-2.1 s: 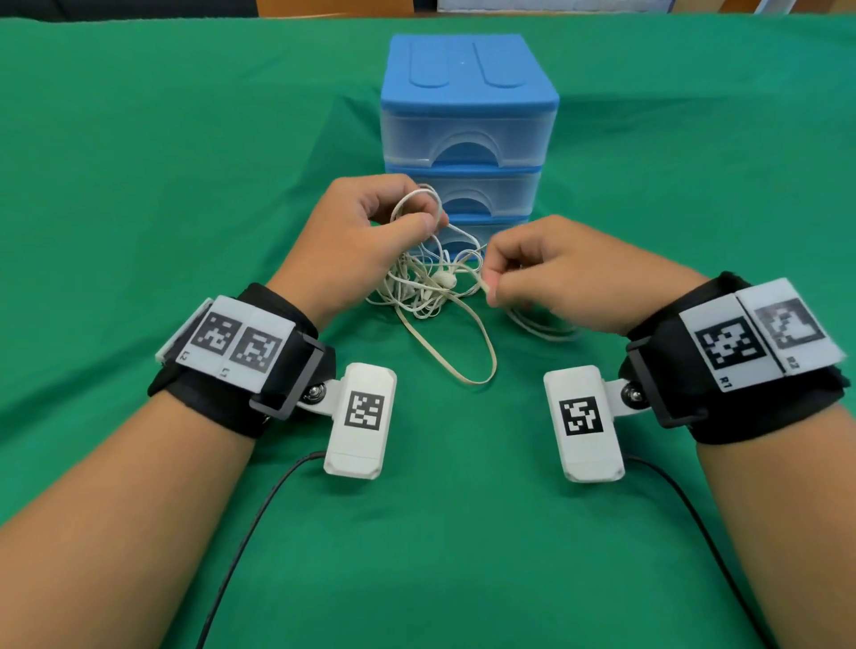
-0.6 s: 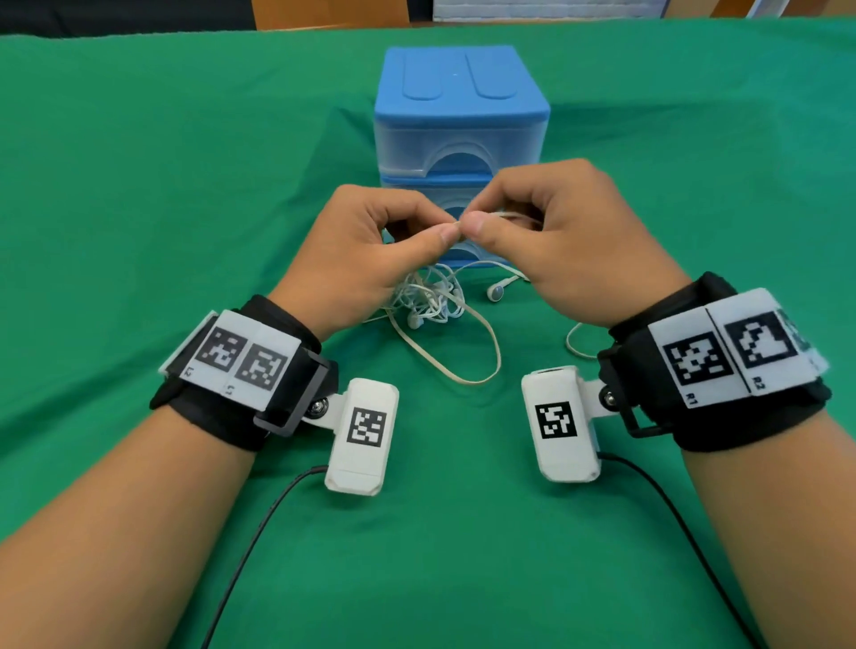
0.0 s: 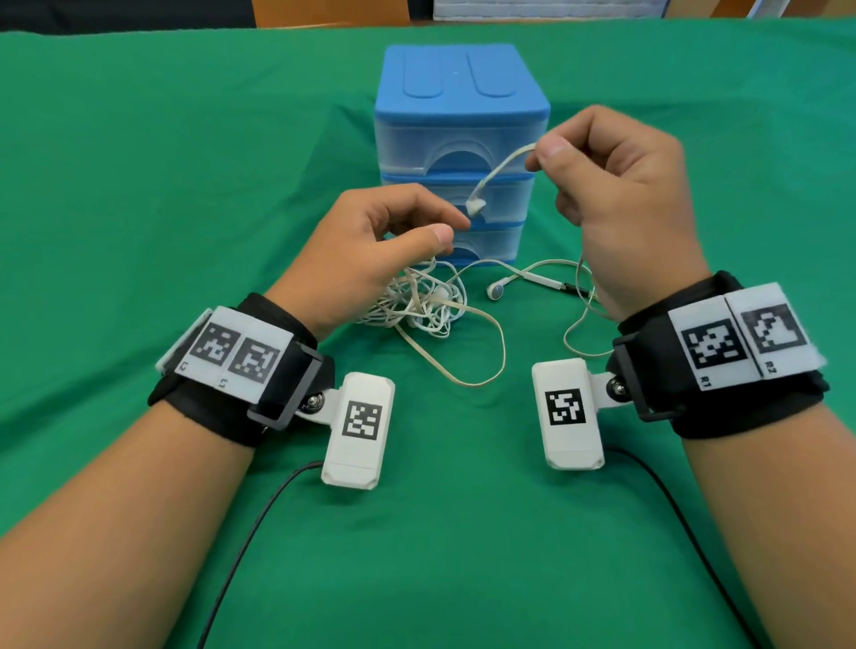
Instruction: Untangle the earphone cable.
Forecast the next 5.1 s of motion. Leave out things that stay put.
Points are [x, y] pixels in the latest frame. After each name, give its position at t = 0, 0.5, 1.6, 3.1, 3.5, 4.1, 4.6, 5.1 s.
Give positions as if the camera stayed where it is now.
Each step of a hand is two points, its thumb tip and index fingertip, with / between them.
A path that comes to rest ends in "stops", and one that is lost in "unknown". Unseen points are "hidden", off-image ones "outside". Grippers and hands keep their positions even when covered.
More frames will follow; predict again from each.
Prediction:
tangled white earphones: [417, 297] [421, 317] [418, 320] [436, 277] [463, 293] [459, 295] [455, 273] [451, 259]
cream flat-cable earphones: [524, 284] [541, 297] [518, 312] [533, 277] [543, 279] [540, 305] [545, 285] [540, 280]
left hand: [447, 234]/[458, 229] [459, 288]/[455, 258] [455, 254]/[448, 258] [454, 235]/[451, 234] [459, 249]/[460, 242] [462, 248]/[448, 244] [437, 216]/[431, 218] [420, 212]/[411, 220]
right hand: [548, 139]/[541, 161] [536, 218]/[573, 244] [463, 238]/[464, 240] [546, 130]/[545, 144] [575, 154]/[564, 154] [481, 235]/[461, 223] [521, 171]/[524, 194] [552, 147]/[550, 173]

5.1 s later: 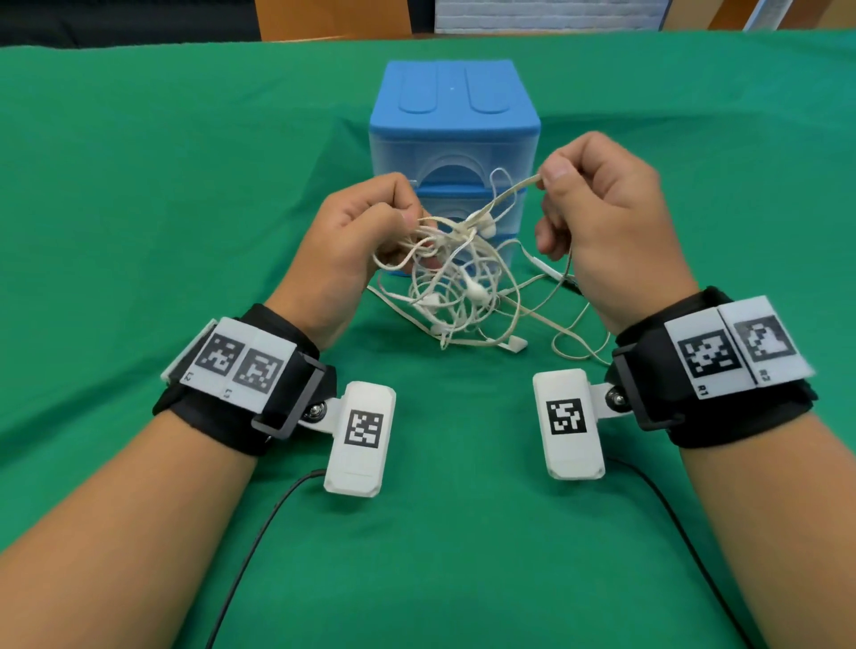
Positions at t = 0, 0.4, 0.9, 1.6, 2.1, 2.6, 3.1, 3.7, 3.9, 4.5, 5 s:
tangled white earphones: [452, 272] [451, 307] [426, 280] [418, 265] [429, 264] [424, 262] [433, 257] [434, 264] [434, 262] [428, 259] [423, 259]
cream flat-cable earphones: [540, 292] [539, 298] [543, 289] [527, 305] [543, 290] [547, 287] [545, 289] [529, 303] [527, 305] [540, 286] [553, 280]
left hand: [422, 226]/[413, 233] [457, 242]/[485, 220] [454, 247]/[445, 249] [453, 238]/[445, 235] [451, 226]/[458, 248] [439, 233]/[447, 239] [451, 241]/[454, 234] [455, 240]/[459, 241] [456, 242]/[456, 243] [436, 232]/[437, 242] [430, 229]/[430, 241]
right hand: [551, 162]/[549, 188] [513, 173]/[519, 194] [620, 109]/[614, 138] [474, 217]/[482, 236] [605, 124]/[586, 148] [591, 153]/[584, 184] [530, 184]/[536, 186] [486, 229]/[508, 213] [468, 229]/[495, 266] [579, 167]/[579, 191] [654, 73]/[659, 122]

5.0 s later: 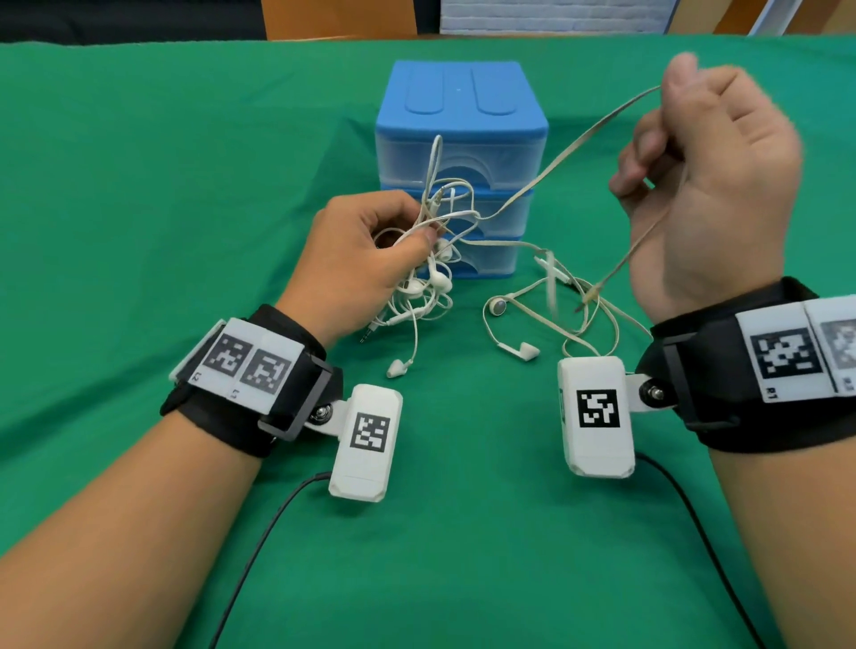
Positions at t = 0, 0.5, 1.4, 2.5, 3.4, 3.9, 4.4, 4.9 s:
tangled white earphones: [428, 261] [435, 262] [422, 270] [419, 300] [412, 305] [411, 300] [414, 299] [405, 287]
cream flat-cable earphones: [559, 284] [547, 305] [545, 284] [538, 284] [523, 278] [538, 304] stops
left hand: [435, 231]/[435, 242] [449, 234]/[461, 232] [427, 242]/[446, 243] [444, 267]/[449, 278] [456, 258]/[451, 266] [447, 241]/[442, 259] [436, 231]/[436, 247] [409, 206]/[416, 220]
right hand: [665, 77]/[670, 126] [567, 154]/[574, 182] [647, 106]/[651, 142] [629, 108]/[632, 125] [541, 166]/[534, 177] [535, 196]/[511, 218] [579, 159]/[543, 186] [567, 241]/[532, 207]

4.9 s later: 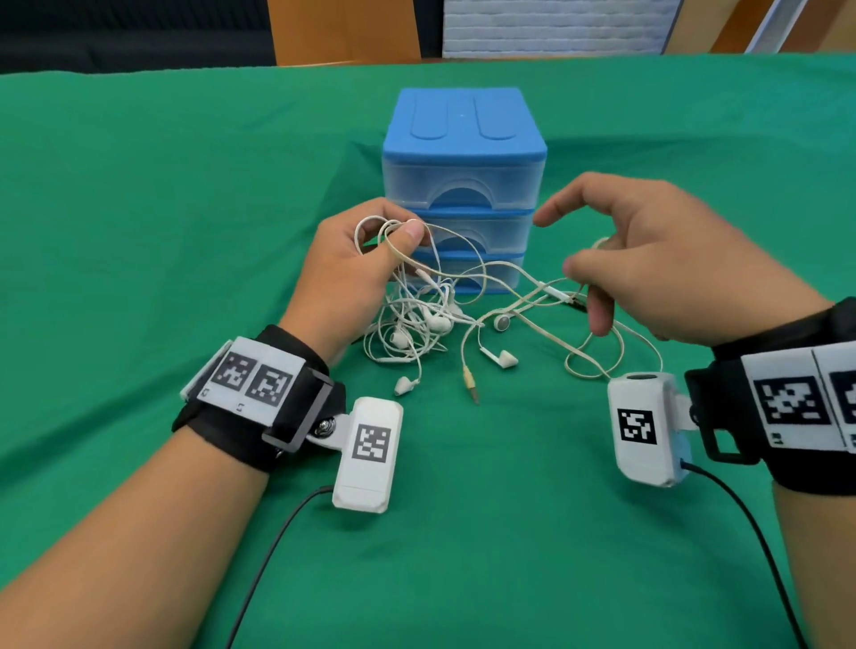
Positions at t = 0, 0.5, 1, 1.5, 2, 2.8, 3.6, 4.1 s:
tangled white earphones: [412, 305] [431, 320] [433, 333] [435, 334] [436, 332] [426, 326] stops
cream flat-cable earphones: [543, 316] [533, 338] [551, 326] [555, 310] [532, 335] [560, 312] [567, 303] [549, 327]
left hand: [416, 228]/[423, 241] [457, 249]/[457, 258] [472, 263]/[467, 258] [469, 282]/[454, 291] [469, 260]/[463, 275] [455, 248]/[464, 253] [452, 247]/[459, 261] [465, 260]/[469, 268]
right hand: [570, 261]/[535, 229] [480, 262]/[476, 254] [555, 216]/[555, 226] [626, 177]/[625, 181] [490, 246]/[470, 205] [647, 156]/[660, 106] [645, 171]/[650, 147] [513, 232]/[519, 252]

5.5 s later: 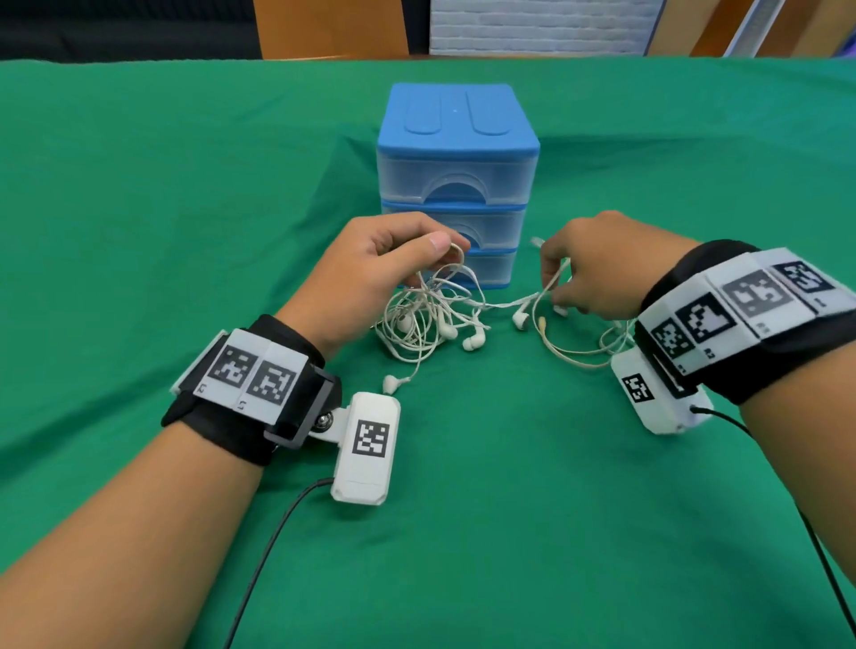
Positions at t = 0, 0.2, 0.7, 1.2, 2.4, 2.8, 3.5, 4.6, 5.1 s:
tangled white earphones: [428, 313] [428, 314] [417, 313] [404, 282] [448, 321] [455, 279] [494, 287] [454, 256] [458, 265]
left hand: [439, 239]/[460, 248] [438, 272]/[461, 258] [434, 300]/[446, 292] [422, 241]/[427, 236] [413, 284]/[450, 241] [401, 240]/[423, 235] [465, 293]/[468, 277] [436, 253]/[440, 233] [440, 259]/[448, 242]
right hand: [563, 287]/[553, 290] [525, 298]/[512, 288] [551, 296]/[549, 287] [526, 248]/[524, 254] [467, 319]/[478, 311] [486, 272]/[492, 263] [485, 264]/[501, 246] [498, 280]/[507, 252] [512, 249]/[505, 254]

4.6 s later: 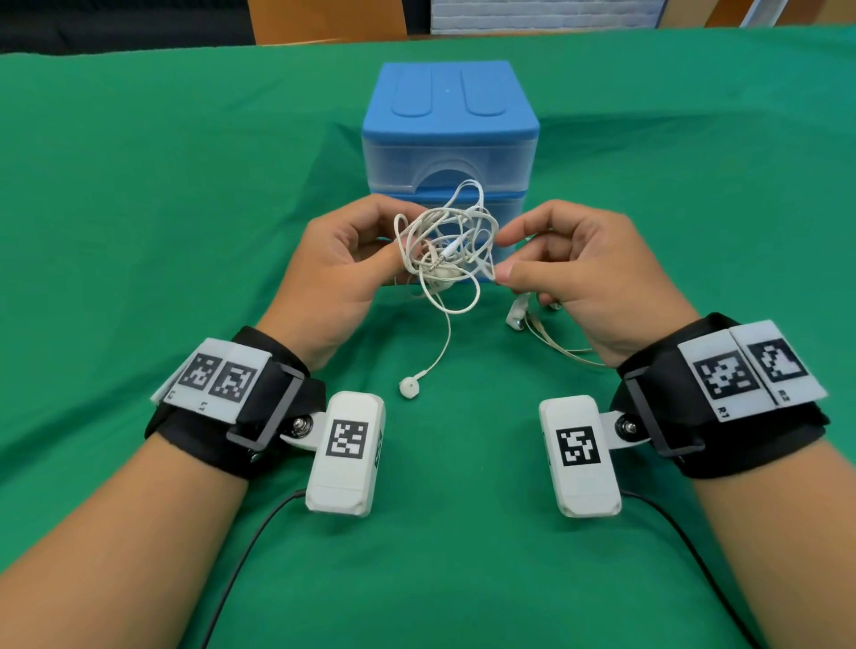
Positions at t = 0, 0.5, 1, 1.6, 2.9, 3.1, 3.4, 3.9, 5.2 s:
tangled white earphones: [447, 249] [451, 258] [453, 254] [434, 273] [442, 270] [438, 275] [442, 282] [444, 303] [427, 311]
left hand: [427, 246]/[431, 224] [431, 252]/[439, 234] [419, 252]/[431, 249] [423, 253]/[426, 276] [424, 238]/[436, 249] [394, 232]/[441, 249] [426, 228]/[444, 244] [445, 237]/[442, 242] [430, 236]/[424, 243]
right hand: [495, 273]/[503, 243] [509, 240]/[501, 246] [515, 234]/[529, 231] [581, 178]/[584, 190] [481, 271]/[478, 252] [485, 267]/[487, 246] [483, 264]/[481, 244] [486, 265]/[493, 236] [529, 204]/[539, 211]

